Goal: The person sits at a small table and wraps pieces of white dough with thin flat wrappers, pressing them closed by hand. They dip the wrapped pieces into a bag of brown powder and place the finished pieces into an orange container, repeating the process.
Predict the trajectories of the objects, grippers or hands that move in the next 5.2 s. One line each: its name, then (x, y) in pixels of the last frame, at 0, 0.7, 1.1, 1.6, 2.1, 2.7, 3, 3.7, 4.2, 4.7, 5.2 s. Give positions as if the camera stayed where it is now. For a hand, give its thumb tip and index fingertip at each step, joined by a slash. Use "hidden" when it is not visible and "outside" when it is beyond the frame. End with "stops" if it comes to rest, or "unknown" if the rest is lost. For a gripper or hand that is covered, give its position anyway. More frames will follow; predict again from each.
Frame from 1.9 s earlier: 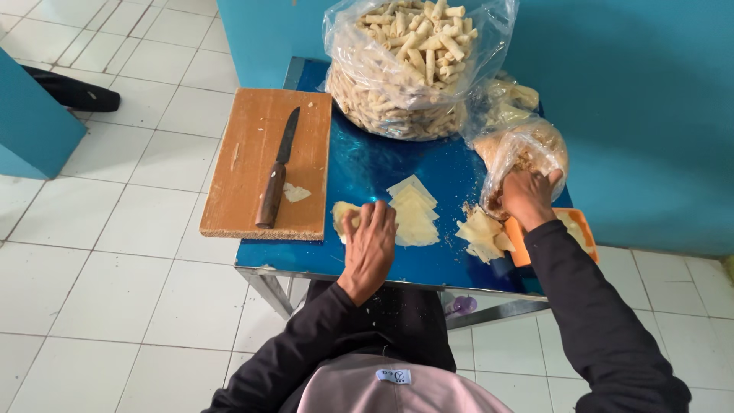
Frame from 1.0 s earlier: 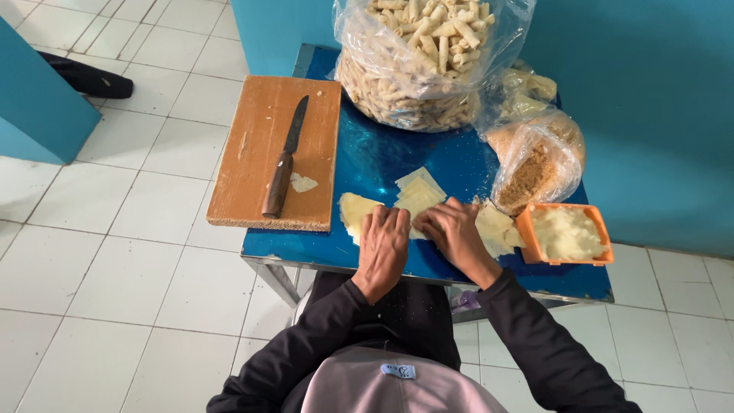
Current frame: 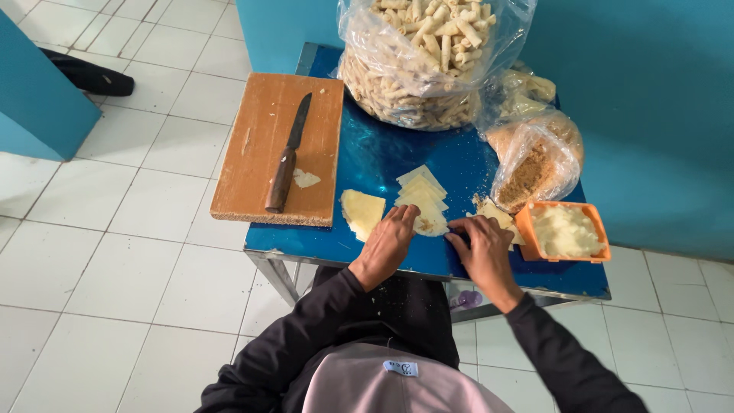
thin pale dough wrapper: (428, 223) (425, 221) (429, 212) (423, 214) (421, 210) (418, 208) (415, 185) (508, 51) hidden hidden hidden
left hand: (411, 229)/(416, 211) (417, 233)/(417, 217) (417, 224)/(417, 218) (405, 210)/(412, 208) (412, 207)/(410, 206) (402, 226)/(406, 207) (398, 229)/(403, 207) (405, 227)/(403, 213) (393, 205)/(398, 193) (399, 203)/(399, 190) (390, 209)/(403, 190)
right hand: (449, 236)/(454, 226) (437, 228)/(432, 223) (433, 208)/(434, 205) (427, 219)/(425, 212) (424, 212)/(425, 209) (435, 221)/(418, 199) (438, 198)/(414, 170) (505, 51)/(516, 33) (544, 144)/(549, 156) (532, 171)/(529, 176) (420, 201)/(421, 198)

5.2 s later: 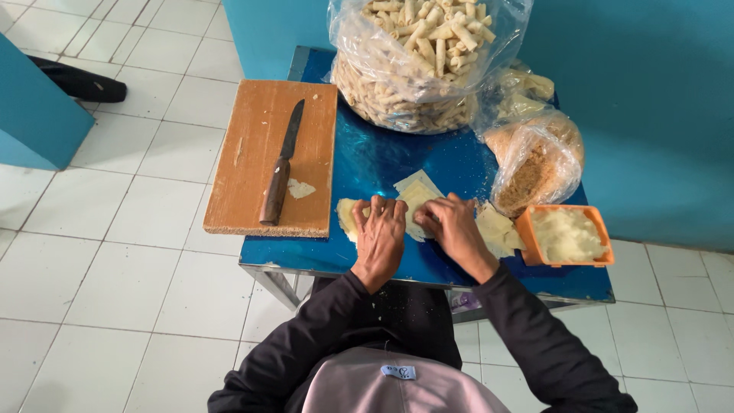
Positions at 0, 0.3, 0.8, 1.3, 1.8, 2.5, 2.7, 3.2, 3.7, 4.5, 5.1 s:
thin pale dough wrapper: (414, 225) (415, 226) (419, 230) (422, 230) (424, 225) (418, 225) (420, 224) (420, 222) (416, 218) (412, 195) outside
left hand: (390, 227)/(402, 209) (390, 227)/(402, 207) (391, 230)/(405, 212) (403, 221)/(415, 203) (412, 239)/(416, 226) (410, 217)/(416, 207) (416, 222)/(413, 216) (408, 221)/(412, 215) (400, 218)/(408, 213) (389, 241)/(396, 219) (386, 244)/(394, 218)
right hand: (420, 216)/(421, 214) (445, 239)/(417, 216) (442, 236)/(448, 228) (436, 231)/(437, 228) (434, 226)/(436, 223) (422, 232)/(426, 227) (425, 225)/(425, 223) (422, 223)/(425, 219) (420, 220)/(422, 216) (415, 202)/(411, 168) outside

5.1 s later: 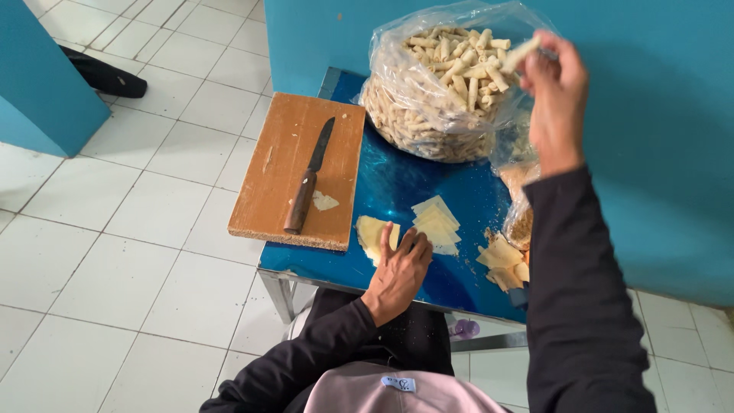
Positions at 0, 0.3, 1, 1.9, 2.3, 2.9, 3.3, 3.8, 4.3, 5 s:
left hand: (417, 265)/(426, 241) (418, 259)/(426, 239) (425, 245)/(419, 233) (419, 238)/(415, 224) (414, 244)/(419, 227) (434, 238)/(436, 222) (439, 259)/(442, 240) (430, 233)/(439, 232) (432, 229)/(434, 228) (436, 230)/(435, 226)
right hand: (529, 56)/(537, 34) (579, 115)/(570, 119) (541, 217)/(540, 224) (462, 255)/(438, 235) (463, 255)/(467, 247) (456, 247)/(455, 240) (454, 245)/(454, 245) (452, 243)/(450, 238) (443, 241)/(444, 237) (441, 233)/(444, 229)

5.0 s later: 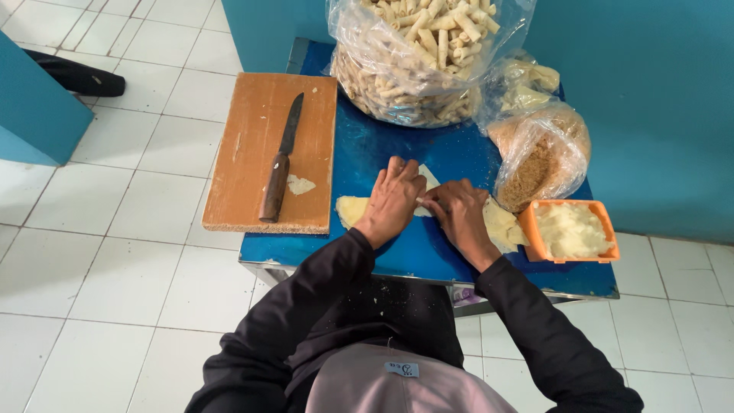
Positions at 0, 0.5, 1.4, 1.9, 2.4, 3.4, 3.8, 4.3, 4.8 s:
thin pale dough wrapper: (421, 201) (423, 196) (441, 160) hidden hidden hidden hidden hidden hidden
left hand: (417, 200)/(416, 196) (408, 191)/(413, 187) (401, 196)/(391, 180) (395, 200)/(390, 188) (398, 207)/(407, 187) (410, 203)/(415, 190) (410, 214)/(419, 192) (417, 217)/(421, 194) (421, 211)/(424, 201)
right hand: (424, 203)/(428, 198) (428, 197)/(428, 193) (439, 162)/(444, 136) (569, 35)/(559, 44) (536, 176)/(531, 184) (436, 202)/(432, 204) (446, 211)/(453, 208) (439, 214)/(436, 198) (437, 201)/(438, 203)

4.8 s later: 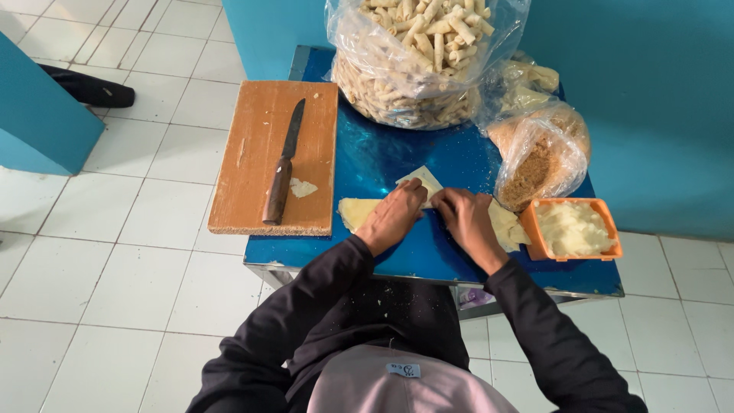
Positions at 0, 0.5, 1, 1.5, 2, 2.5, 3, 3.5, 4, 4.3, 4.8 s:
thin pale dough wrapper: (429, 200) (423, 201) (422, 199) (424, 192) (413, 175) (468, 130) hidden hidden hidden hidden hidden
left hand: (420, 210)/(423, 201) (410, 194)/(415, 195) (419, 193)/(414, 191) (397, 187)/(403, 177) (399, 189)/(392, 170) (398, 188)/(393, 168) (400, 189)/(392, 171) (398, 193)/(396, 180) (401, 187)/(404, 178) (407, 185)/(408, 177) (404, 196)/(415, 177)
right hand: (436, 201)/(437, 203) (427, 207)/(430, 202) (424, 203)/(429, 197) (435, 205)/(422, 184) (417, 181)/(408, 147) (470, 137)/(478, 94) (548, 138)/(537, 142) (537, 176)/(533, 183) (441, 181)/(440, 180) (426, 194)/(421, 192) (464, 213)/(435, 196)

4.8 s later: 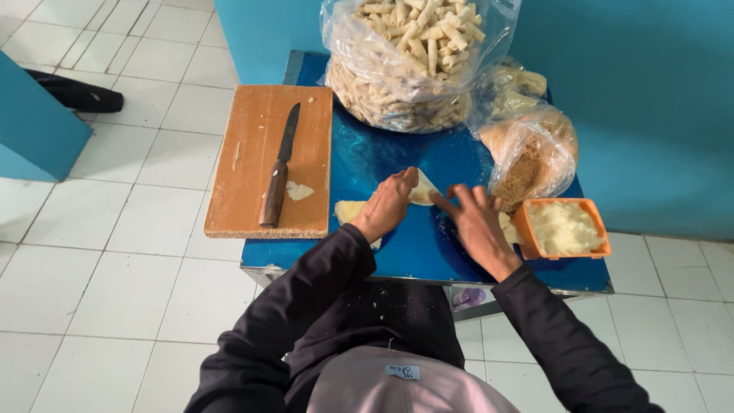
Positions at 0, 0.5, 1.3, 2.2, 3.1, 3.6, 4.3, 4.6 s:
thin pale dough wrapper: (422, 190) (424, 189) (423, 185) (421, 185) (412, 175) (414, 164) hidden hidden
thin pale dough wrapper: hidden hidden hidden hidden (412, 186) (412, 186) (434, 177) (428, 221)
left hand: (404, 196)/(414, 178) (406, 190)/(411, 182) (406, 182)/(413, 183) (413, 187)/(408, 184) (391, 180)/(396, 167) (389, 183)/(392, 171) (431, 172)/(430, 161) (418, 215)/(417, 189)
right hand: (463, 212)/(434, 196) (443, 213)/(439, 197) (427, 186)/(432, 186) (420, 189)/(421, 186) (431, 187)/(416, 169) (416, 168)/(412, 145) (510, 145)/(500, 146) (487, 224)/(482, 220)

